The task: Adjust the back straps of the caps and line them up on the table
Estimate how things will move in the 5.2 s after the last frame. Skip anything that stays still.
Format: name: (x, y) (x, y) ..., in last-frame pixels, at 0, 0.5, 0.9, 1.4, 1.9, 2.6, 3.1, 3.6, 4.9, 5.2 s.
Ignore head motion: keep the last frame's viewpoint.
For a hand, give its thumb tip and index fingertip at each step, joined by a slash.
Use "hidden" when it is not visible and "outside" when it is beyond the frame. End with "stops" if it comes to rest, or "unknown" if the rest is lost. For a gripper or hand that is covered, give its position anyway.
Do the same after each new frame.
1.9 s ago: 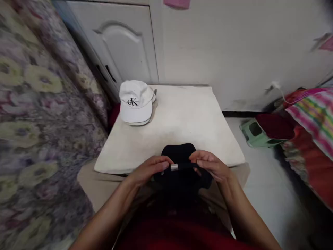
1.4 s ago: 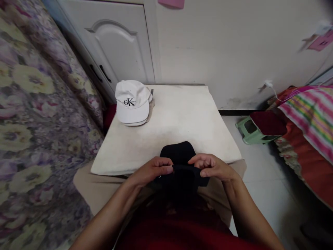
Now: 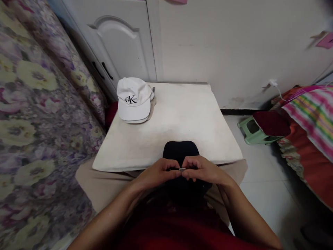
left hand: (183, 173)/(179, 178) (180, 164)/(179, 165) (171, 164)/(171, 165) (175, 168)/(174, 170) (174, 172)/(176, 171) (177, 174)/(178, 173) (176, 173)/(176, 172) (178, 171)/(176, 172) (177, 170)/(179, 172) (179, 170)/(179, 171)
right hand: (182, 174)/(184, 174) (181, 169)/(184, 170) (182, 167)/(185, 168) (179, 172)/(178, 168) (181, 169)/(183, 168) (179, 171)/(180, 167) (179, 169)/(180, 165) (181, 169)/(180, 166) (183, 165)/(184, 167) (185, 167)/(189, 169)

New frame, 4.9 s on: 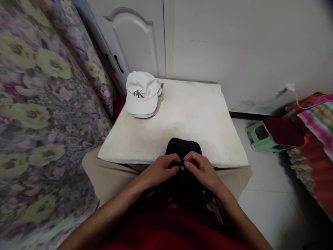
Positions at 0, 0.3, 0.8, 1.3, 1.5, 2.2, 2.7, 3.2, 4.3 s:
left hand: (179, 168)/(180, 170) (180, 168)/(181, 170) (181, 166)/(182, 167) (180, 166)/(183, 167) (181, 165)/(183, 167) (180, 164)/(183, 166) (180, 165)/(183, 162) (182, 166)/(187, 162) (183, 167)/(187, 163)
right hand: (185, 163)/(186, 166) (188, 166)/(191, 169) (186, 167)/(190, 169) (186, 167)/(190, 167) (185, 166)/(188, 165) (185, 164)/(187, 164) (185, 166)/(187, 162) (190, 164)/(190, 163) (188, 166)/(193, 164)

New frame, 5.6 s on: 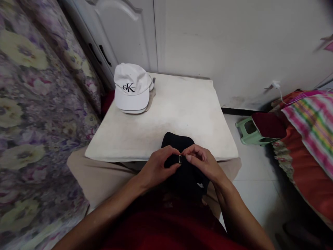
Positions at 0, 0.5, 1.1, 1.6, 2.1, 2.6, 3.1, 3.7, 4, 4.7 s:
left hand: (178, 164)/(181, 158) (178, 163)/(180, 157) (178, 164)/(181, 158) (177, 164)/(180, 158) (178, 165)/(181, 159) (180, 168)/(183, 156) (177, 160)/(176, 164) (177, 156)/(173, 162) (182, 158)/(177, 163) (183, 161)/(177, 165)

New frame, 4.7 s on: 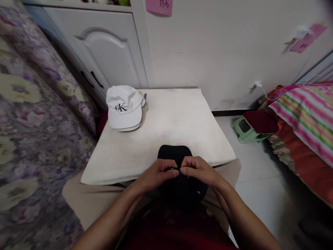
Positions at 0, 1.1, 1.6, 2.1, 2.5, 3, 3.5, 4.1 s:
navy baseball cap: (180, 178) (179, 178) (179, 188) (180, 181) (176, 143) (173, 136) (173, 140) (172, 141)
left hand: (181, 173)/(175, 178) (174, 165)/(172, 167) (174, 161)/(167, 166) (169, 142)/(168, 149) (160, 119)/(163, 119) (155, 119)/(166, 117) (160, 134)/(164, 130) (163, 141)/(166, 133)
right hand: (179, 171)/(183, 174) (188, 155)/(190, 161) (195, 152)/(189, 150) (193, 138)/(187, 137) (198, 133)/(196, 127) (188, 126)/(188, 123) (186, 131)/(185, 128) (188, 133)/(187, 133)

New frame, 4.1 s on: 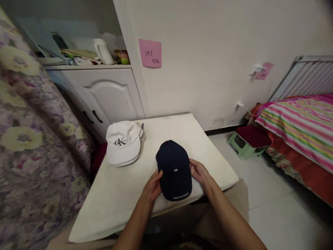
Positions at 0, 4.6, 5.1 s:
navy baseball cap: (174, 170) (164, 176) (164, 176)
right hand: (188, 160)/(188, 160) (187, 183)/(182, 180) (186, 187)/(182, 183)

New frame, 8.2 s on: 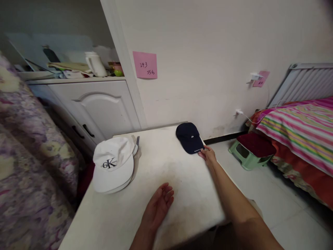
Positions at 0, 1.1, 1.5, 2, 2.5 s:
white cap with CK logo: (113, 163) (113, 163) (113, 163) (112, 168) (108, 156)
left hand: (163, 189)/(166, 185) (163, 193)/(166, 188) (113, 202)/(113, 198) (93, 187)/(96, 185) (90, 171)/(94, 169)
right hand: (204, 145)/(203, 145) (198, 159)/(200, 157) (165, 188)/(167, 185) (135, 167)/(136, 166) unknown

